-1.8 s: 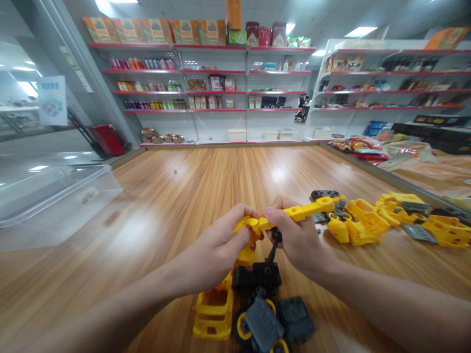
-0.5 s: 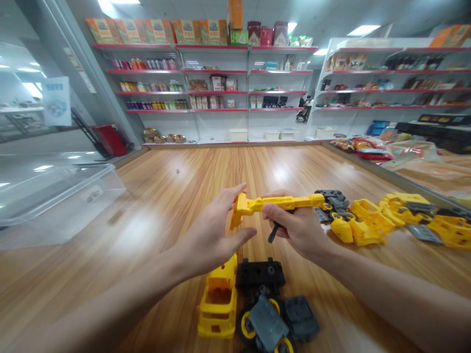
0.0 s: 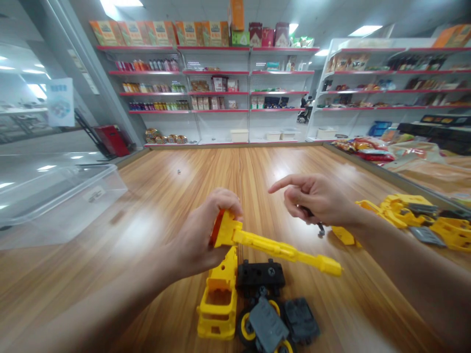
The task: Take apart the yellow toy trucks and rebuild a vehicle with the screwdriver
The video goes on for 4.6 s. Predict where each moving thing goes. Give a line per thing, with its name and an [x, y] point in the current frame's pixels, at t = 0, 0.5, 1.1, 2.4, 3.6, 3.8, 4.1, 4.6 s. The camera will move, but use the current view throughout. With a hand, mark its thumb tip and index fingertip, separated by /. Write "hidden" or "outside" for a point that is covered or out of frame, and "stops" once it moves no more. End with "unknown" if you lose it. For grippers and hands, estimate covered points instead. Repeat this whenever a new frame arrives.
long yellow crane boom: [287, 252] [279, 251] [325, 216] [289, 252] [284, 247] [289, 247] [291, 246] [272, 227]
small yellow crane base: [224, 229] [245, 248] [191, 190] [240, 222] [255, 244] stops
black screwdriver: [309, 215] [313, 204] [318, 191] hidden hidden hidden hidden [307, 241]
left hand: [236, 231]/[239, 216] [244, 252]/[254, 248] [197, 194]/[198, 192] [240, 227]/[244, 214] [240, 243]/[252, 241] [240, 251]/[258, 247] [237, 239]/[252, 237] [273, 252]/[274, 242]
right hand: [286, 192]/[271, 197] [256, 261]/[274, 261] [292, 187]/[303, 207] [257, 224]/[249, 216] [273, 229]/[264, 223] [273, 227]/[270, 218] [274, 226]/[272, 222] [280, 189]/[291, 194]

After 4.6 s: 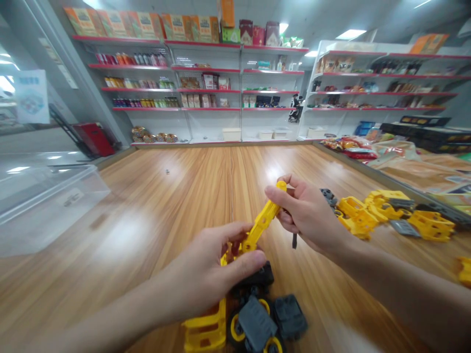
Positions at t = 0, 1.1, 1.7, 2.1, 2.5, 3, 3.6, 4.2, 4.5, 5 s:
long yellow crane boom: [260, 226] [309, 295] stops
black screwdriver: [294, 238] hidden hidden hidden hidden [286, 225] [277, 237] [275, 239] [273, 241] [277, 254]
black chassis block: [259, 275] [259, 275] [259, 275] [259, 275] [259, 275] [259, 275] [259, 275] [248, 272] [245, 263] [248, 258]
gray toy seat piece: [289, 316] [286, 313] [286, 305] [287, 309] stops
right hand: [267, 188]/[279, 192] [298, 342]/[292, 299] [293, 314]/[297, 298] [286, 268]/[292, 266] [265, 346]/[272, 317] [274, 199]/[281, 213] [258, 250]/[265, 247] [257, 285]/[260, 263] [249, 263]/[254, 260] [247, 243]/[260, 256]

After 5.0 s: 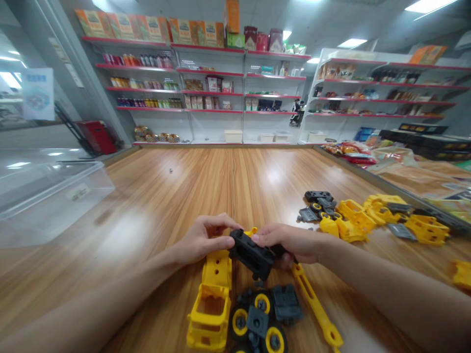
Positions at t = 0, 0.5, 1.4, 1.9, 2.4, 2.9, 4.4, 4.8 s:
black screwdriver: [278, 251] [268, 248] hidden hidden [274, 231] [271, 233] hidden hidden
black chassis block: [252, 253] [227, 219] [216, 204] [224, 216] [221, 221] [223, 229] [215, 230] [217, 238]
black wheel with yellow hub: [240, 323] [240, 323] [240, 323] [241, 323] [248, 226] [247, 223] [233, 217] [239, 226]
small square gray plate: [257, 322] [257, 322] [252, 286] [246, 267] stops
small gray screw: hidden hidden hidden hidden [237, 283] [237, 283] [238, 285] [246, 235]
left hand: [234, 242]/[243, 231] [216, 208]/[221, 212] [217, 209]/[222, 204] [226, 202]/[237, 203] [227, 212]/[241, 207] [232, 220]/[249, 216] [229, 215]/[236, 208] [232, 224]/[243, 217]
right hand: [250, 239]/[261, 253] [256, 264]/[257, 270] [253, 295]/[256, 287] outside/[251, 315] [252, 235]/[251, 221] [251, 233]/[248, 218] [242, 287]/[245, 282] [250, 239]/[251, 236]

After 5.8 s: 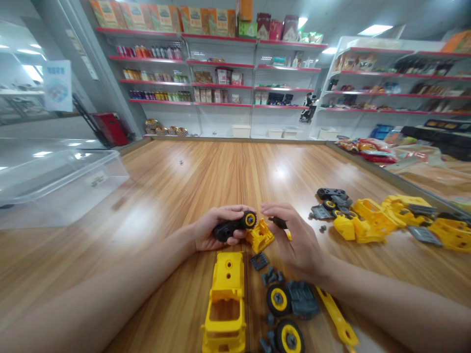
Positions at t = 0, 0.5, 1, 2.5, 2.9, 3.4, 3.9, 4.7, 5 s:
black chassis block: [230, 227] [231, 229] [234, 227] [240, 226] stops
small gray screw: [250, 220] [251, 219] [254, 214] [260, 217] [260, 216] [259, 218] [260, 218] hidden hidden
left hand: [243, 214]/[254, 214] [244, 214]/[255, 212] [248, 211]/[255, 208] [253, 216]/[257, 209] [253, 217]/[257, 209] stops
right hand: [274, 224]/[266, 214] [269, 230]/[264, 225] [270, 224]/[263, 221] [265, 222]/[263, 223] [265, 223]/[264, 223] [266, 223]/[263, 222] [265, 224]/[263, 225] [263, 222]/[269, 236] [263, 223]/[265, 238]

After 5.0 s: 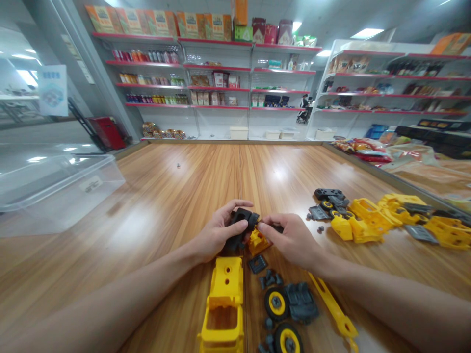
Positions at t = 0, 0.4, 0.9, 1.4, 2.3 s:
black screwdriver: [274, 227] [276, 228] [279, 230] [278, 246] [275, 260]
black chassis block: [237, 229] [234, 228] [243, 231] [237, 216] [241, 219]
black wheel with yellow hub: [253, 222] [250, 219] [262, 220] [243, 208] [228, 209]
black wheel with yellow hub: [276, 302] [276, 302] [276, 302] [276, 302] [268, 295]
left hand: [250, 222]/[253, 207] [245, 215]/[251, 208] [239, 219]/[254, 225] [231, 204]/[245, 203] [239, 213]/[242, 216]
right hand: [260, 225]/[263, 240] [259, 231]/[258, 208] [263, 233]/[258, 212] [258, 269]/[264, 256] [261, 286]/[267, 271]

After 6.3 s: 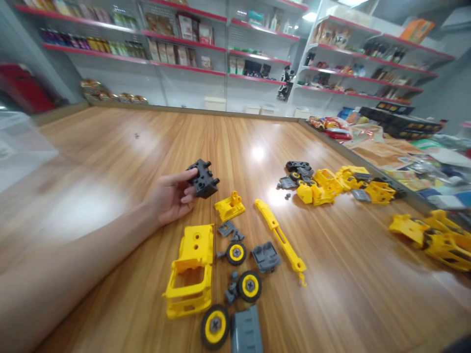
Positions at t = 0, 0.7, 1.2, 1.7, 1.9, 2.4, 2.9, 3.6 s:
black screwdriver: hidden hidden [257, 239] [262, 242] [264, 243] [293, 206] [292, 207] [290, 211]
black chassis block: [202, 178] [202, 176] [202, 187] [203, 190] [209, 194] [229, 205] [232, 213] [237, 225]
black wheel with yellow hub: hidden hidden hidden hidden [194, 180] [208, 205] [212, 213] [215, 219]
black wheel with yellow hub: [236, 253] [236, 253] [236, 253] [233, 252] [238, 235] [258, 197] [255, 199] [252, 203]
left hand: [196, 176]/[198, 175] [196, 169]/[194, 175] [203, 173]/[206, 176] [207, 177]/[208, 182] [213, 186]/[212, 185] [227, 219]/[219, 196] [236, 230]/[236, 202] [244, 233]/[247, 197]

